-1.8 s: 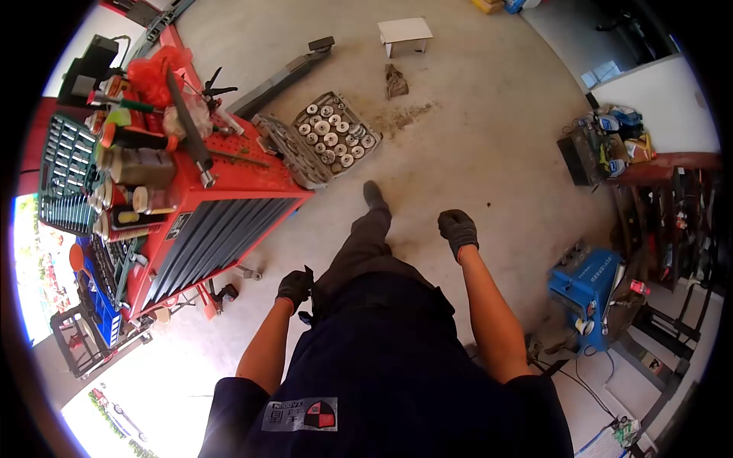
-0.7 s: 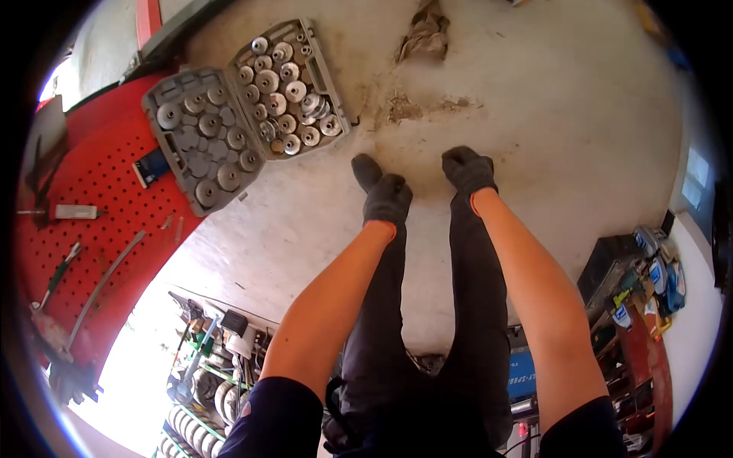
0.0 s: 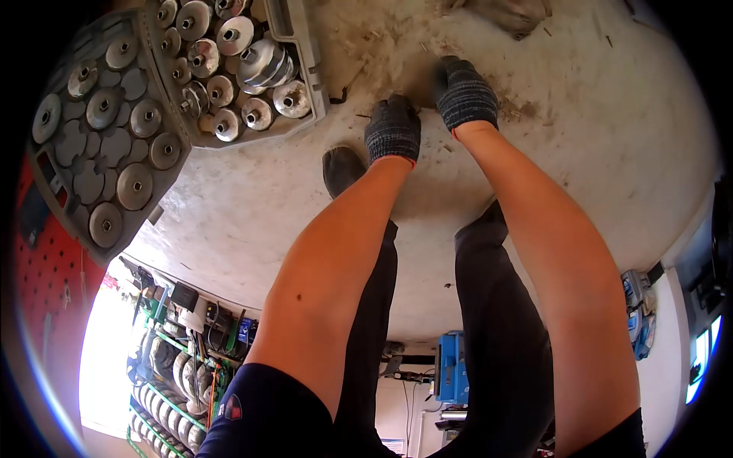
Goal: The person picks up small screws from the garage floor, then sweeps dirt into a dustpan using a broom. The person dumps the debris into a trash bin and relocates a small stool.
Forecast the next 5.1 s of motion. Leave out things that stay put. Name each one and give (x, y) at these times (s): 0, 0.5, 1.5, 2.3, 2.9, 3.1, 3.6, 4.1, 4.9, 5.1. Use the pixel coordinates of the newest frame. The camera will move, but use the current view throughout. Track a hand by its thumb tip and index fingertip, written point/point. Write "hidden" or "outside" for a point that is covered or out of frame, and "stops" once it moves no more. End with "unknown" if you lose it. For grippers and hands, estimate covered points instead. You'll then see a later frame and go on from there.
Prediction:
small screws and metal bits: hidden hidden hidden (473, 258) hidden hidden hidden outside hidden hidden
left hand: (412, 113)/(401, 106) (398, 116)/(390, 110) (412, 113)/(403, 104) (452, 265)/(461, 237) (406, 370)/(416, 367) (397, 359)/(405, 358) (342, 340)/(356, 339) unknown
right hand: (439, 76)/(441, 66) (435, 64)/(451, 58) (461, 101)/(458, 86) (483, 276)/(482, 256) (465, 290)/(479, 257) (385, 129)/(379, 101) (386, 124)/(386, 104) unknown

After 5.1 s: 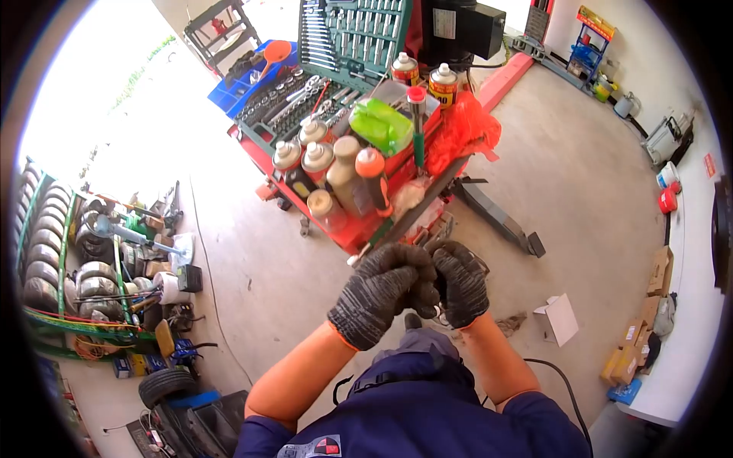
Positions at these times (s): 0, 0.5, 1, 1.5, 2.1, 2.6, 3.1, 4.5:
left hand: (410, 268)/(420, 257) (406, 77)/(401, 77) (386, 66)/(401, 65) (252, 100)/(263, 87) (396, 341)/(412, 330) (306, 386)/(307, 381) (294, 450)/(296, 449) (157, 255)/(160, 257)
right hand: (443, 253)/(431, 248) (424, 96)/(417, 87) (434, 80)/(431, 82) (440, 187)/(453, 177) (410, 333)/(406, 328) (392, 371)/(391, 366) (270, 371)/(274, 363) (209, 204)/(211, 207)

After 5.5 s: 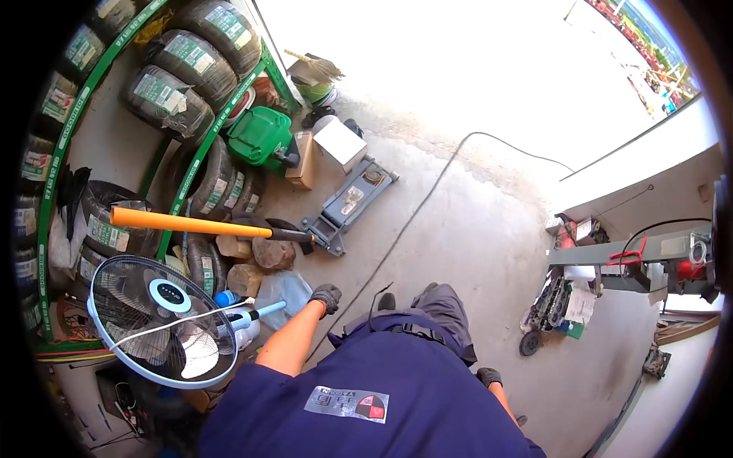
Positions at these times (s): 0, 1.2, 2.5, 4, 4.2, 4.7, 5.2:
straw hand broom: (314, 68) (314, 68) (356, 40) (365, 245) (368, 326) (309, 360) (260, 440)
metal dustpan with blue edge: (320, 82) (320, 82) (316, 76) (473, 258) (457, 316) (392, 435) outside
left hand: (340, 294)/(340, 298) (340, 54)/(339, 57) (296, 67)/(296, 72) (495, 216)/(493, 216) (491, 288)/(487, 285) (420, 447)/(420, 444) outside
right hand: (479, 368)/(478, 367) (349, 24)/(346, 26) (361, 19)/(356, 20) (373, 205)/(365, 207) (366, 294)/(360, 282) (319, 354)/(318, 344) (264, 443)/(264, 437)

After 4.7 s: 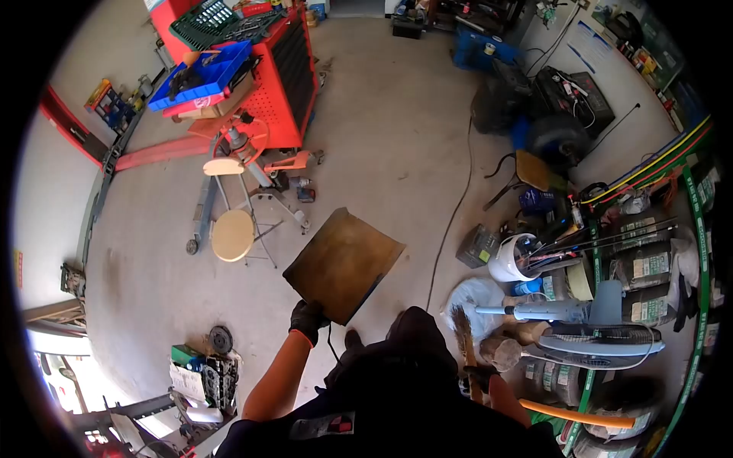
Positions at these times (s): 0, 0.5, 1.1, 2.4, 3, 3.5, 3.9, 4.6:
straw hand broom: (466, 343) (473, 187) (461, 109) (372, 52) (355, 42) (334, 46) (331, 44) (318, 47)
metal dustpan with blue edge: (342, 264) (384, 97) (392, 31) (351, 41) (344, 45) (343, 48) (354, 43) (358, 43)
left hand: (320, 301)/(319, 299) (355, 146)/(355, 148) (378, 58)/(378, 62) (357, 36)/(355, 42) (351, 35)/(350, 41) (346, 34)/(347, 41) (357, 27)/(357, 33) (360, 27)/(361, 33)
right hand: (464, 368)/(465, 371) (474, 191)/(475, 199) (461, 107)/(463, 113) (371, 47)/(372, 49) (357, 36)/(360, 38) (342, 38)/(344, 39) (341, 29)/(341, 31) (329, 30)/(329, 32)

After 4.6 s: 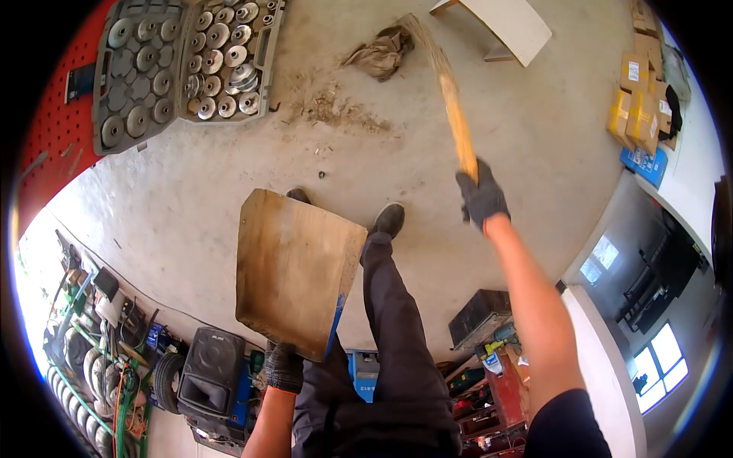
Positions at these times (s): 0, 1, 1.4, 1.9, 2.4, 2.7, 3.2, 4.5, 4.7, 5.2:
straw hand broom: (448, 92) (493, 151) (469, 141) stops
metal dustpan with blue edge: (297, 273) (242, 216) (273, 187) (301, 179) (302, 183) (290, 182) (271, 187) (121, 350) hidden hidden
left hand: (290, 342)/(282, 322) (247, 284)/(246, 271) (294, 241)/(289, 235) (291, 229)/(284, 223) (285, 232)/(278, 222) (279, 229)/(273, 221) (268, 241)/(262, 233) (190, 421)/(175, 389) outside/(100, 433) unknown
right hand: (459, 176)/(469, 165) (486, 238)/(503, 229) (393, 136)/(401, 130) (424, 179)/(429, 172) (404, 189)/(409, 185) (399, 191)/(402, 190) (400, 194)/(406, 190) outside/(150, 452) unknown

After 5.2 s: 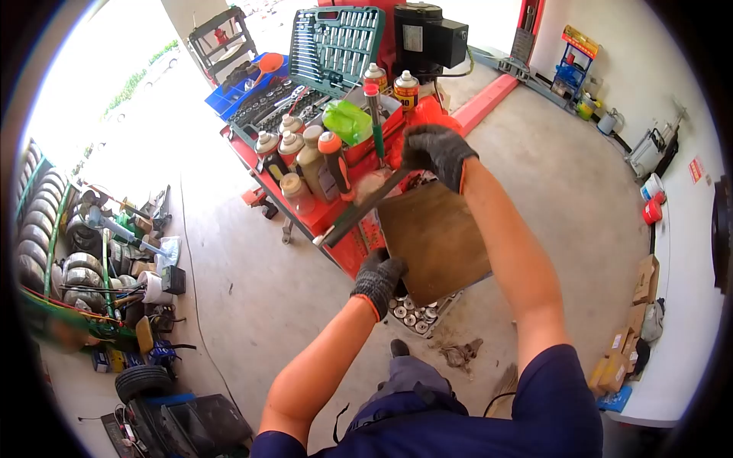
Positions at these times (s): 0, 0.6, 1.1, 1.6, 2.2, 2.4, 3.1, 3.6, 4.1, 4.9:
metal dustpan with blue edge: (435, 240) (428, 180) (425, 328) (397, 368) (408, 375) (416, 368) (415, 374) (402, 375) (348, 359) (205, 273)
dirty brown rag: (460, 354) (460, 354) (460, 354) (460, 354) (472, 356) (476, 358) (462, 397) (463, 376) (364, 366) (205, 242)
left hand: (402, 261)/(402, 257) (407, 191)/(408, 193) (375, 341)/(381, 329) (383, 386)/(381, 383) (390, 390)/(386, 384) (397, 381)/(393, 374) (391, 382)/(391, 375) (380, 391)/(376, 382) (329, 385)/(329, 379) (201, 306)/(203, 301)
right hand: (411, 138)/(407, 135) (383, 78)/(379, 76) (528, 355)/(527, 354) (462, 385)/(468, 383) (476, 360)/(478, 359) (487, 368)/(488, 370) (467, 400)/(458, 395) (475, 376)/(473, 369) (379, 359)/(375, 339) (207, 237)/(209, 229)

